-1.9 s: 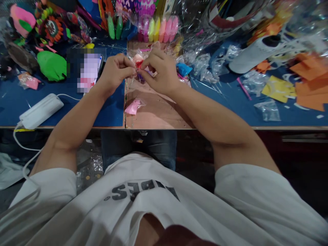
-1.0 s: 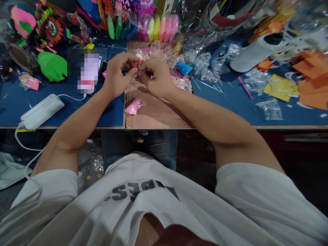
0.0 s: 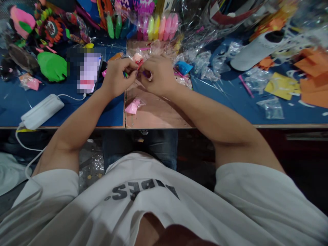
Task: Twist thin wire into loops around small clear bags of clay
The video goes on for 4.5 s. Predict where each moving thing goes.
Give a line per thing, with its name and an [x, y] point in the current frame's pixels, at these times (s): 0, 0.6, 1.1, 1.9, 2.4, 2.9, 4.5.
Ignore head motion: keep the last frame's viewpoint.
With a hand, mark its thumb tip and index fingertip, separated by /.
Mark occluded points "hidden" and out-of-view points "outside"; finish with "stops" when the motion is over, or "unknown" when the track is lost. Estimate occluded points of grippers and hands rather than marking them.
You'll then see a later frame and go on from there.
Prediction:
thin wire: [138, 70] [138, 68] [139, 71] [137, 72] [136, 71] [140, 62] hidden
plastic bottle of yellow drink: [165, 6] [165, 6] [165, 6] [165, 6] [165, 6] [165, 6] [158, 8]
left hand: [136, 75]/[137, 71] [142, 72]/[132, 64] [138, 76]/[135, 68] [139, 74]/[131, 72] [145, 73]/[125, 72] [139, 73]/[129, 70] [134, 82]/[139, 80]
right hand: [137, 80]/[140, 79] [135, 74]/[137, 74] [135, 72]/[142, 76] [132, 70]/[144, 77] [129, 70]/[145, 74] unknown

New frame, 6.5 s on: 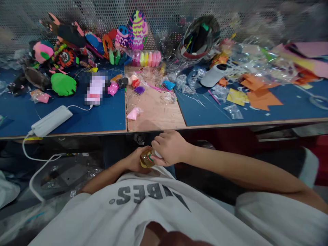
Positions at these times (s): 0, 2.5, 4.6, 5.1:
plastic bottle of yellow drink: [147, 158] [157, 171] hidden hidden
white bottle cap: [158, 154] [173, 173] hidden hidden
right hand: [149, 155]/[158, 149] [163, 185]/[160, 166] unknown

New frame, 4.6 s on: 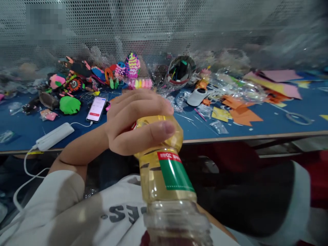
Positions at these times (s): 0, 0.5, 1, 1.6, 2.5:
plastic bottle of yellow drink: hidden [156, 159] [147, 131] [140, 123] hidden
white bottle cap: hidden hidden [178, 134] [139, 99] [139, 103]

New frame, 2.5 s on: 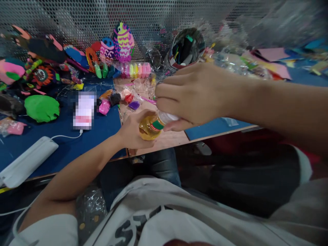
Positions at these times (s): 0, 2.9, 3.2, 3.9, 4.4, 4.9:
thin wire: hidden [128, 101] [127, 99] [133, 102] [138, 106] [140, 110]
white bottle cap: [170, 115] hidden hidden [141, 28] hidden hidden

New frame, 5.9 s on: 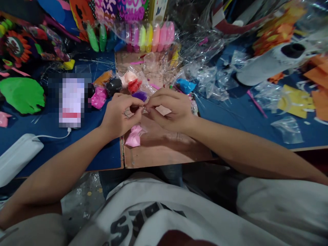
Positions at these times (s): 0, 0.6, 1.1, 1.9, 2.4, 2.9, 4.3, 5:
left hand: [140, 110]/[144, 108] [144, 111]/[142, 110] [147, 114]/[144, 101] [144, 110]/[146, 103] [145, 111]/[146, 104] [147, 108]/[144, 98] [147, 110]/[144, 107] [149, 114]/[140, 111]
right hand: [149, 110]/[145, 110] [148, 111]/[140, 108] [148, 111]/[139, 108] [152, 104]/[141, 106] [150, 106]/[143, 105] [150, 103]/[146, 106] [144, 103]/[146, 107] [147, 105]/[150, 108]

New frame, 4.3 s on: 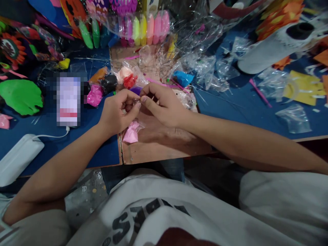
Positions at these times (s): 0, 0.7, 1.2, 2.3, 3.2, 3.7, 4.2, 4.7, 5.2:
thin wire: [140, 100] [141, 102] [144, 99] [142, 111] [141, 111] [142, 113] [142, 117] [143, 116] [144, 116]
left hand: [142, 106]/[139, 103] [145, 109]/[136, 107] [147, 119]/[139, 90] [146, 121]/[145, 102] [149, 122]/[146, 104] [144, 122]/[144, 109] [139, 123]/[143, 112] [144, 120]/[147, 108] [149, 119]/[148, 106]
right hand: [137, 98]/[142, 103] [143, 101]/[146, 104] [147, 97]/[148, 101] [149, 107]/[149, 110] [145, 109]/[146, 112] [145, 112]/[143, 113] [141, 118]/[144, 119] [144, 115]/[144, 117] [145, 114]/[147, 118]

